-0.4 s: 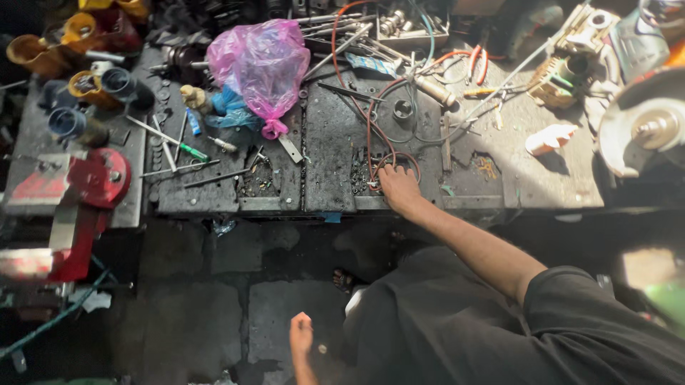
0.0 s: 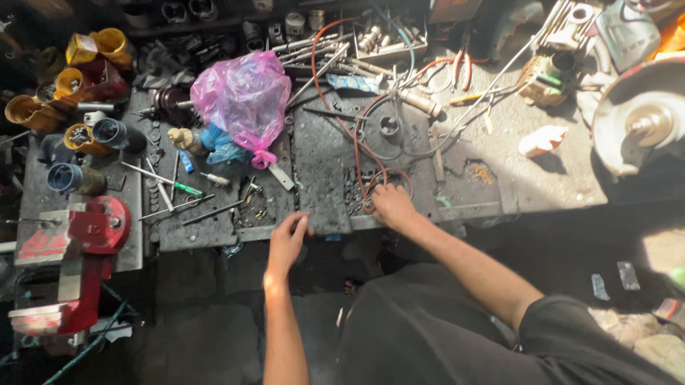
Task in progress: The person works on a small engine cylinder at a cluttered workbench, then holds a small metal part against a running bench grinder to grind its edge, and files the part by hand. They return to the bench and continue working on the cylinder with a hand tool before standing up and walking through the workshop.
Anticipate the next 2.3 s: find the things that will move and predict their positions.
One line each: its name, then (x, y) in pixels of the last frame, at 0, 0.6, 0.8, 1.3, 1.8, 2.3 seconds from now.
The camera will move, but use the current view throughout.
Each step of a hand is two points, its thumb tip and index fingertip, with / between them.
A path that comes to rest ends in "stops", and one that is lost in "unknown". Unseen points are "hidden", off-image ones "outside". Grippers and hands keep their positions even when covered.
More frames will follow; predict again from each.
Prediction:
red-orange cable: (356, 150) (358, 151) (359, 151) outside outside outside
grey power cord: (417, 154) (417, 154) (417, 154) (417, 154) (415, 106) (429, 122)
small metal pin: hidden hidden hidden (309, 162) (318, 174) hidden
left hand: (305, 219)/(308, 214) (337, 127)/(343, 114) (317, 128)/(324, 116) (306, 158)/(313, 150) (313, 168)/(321, 158) (328, 124)/(343, 108)
right hand: (375, 213)/(377, 201) (395, 202)/(393, 195) (396, 205)/(392, 199) (430, 51)/(428, 45) (417, 79)/(401, 78) (414, 162)/(404, 159)

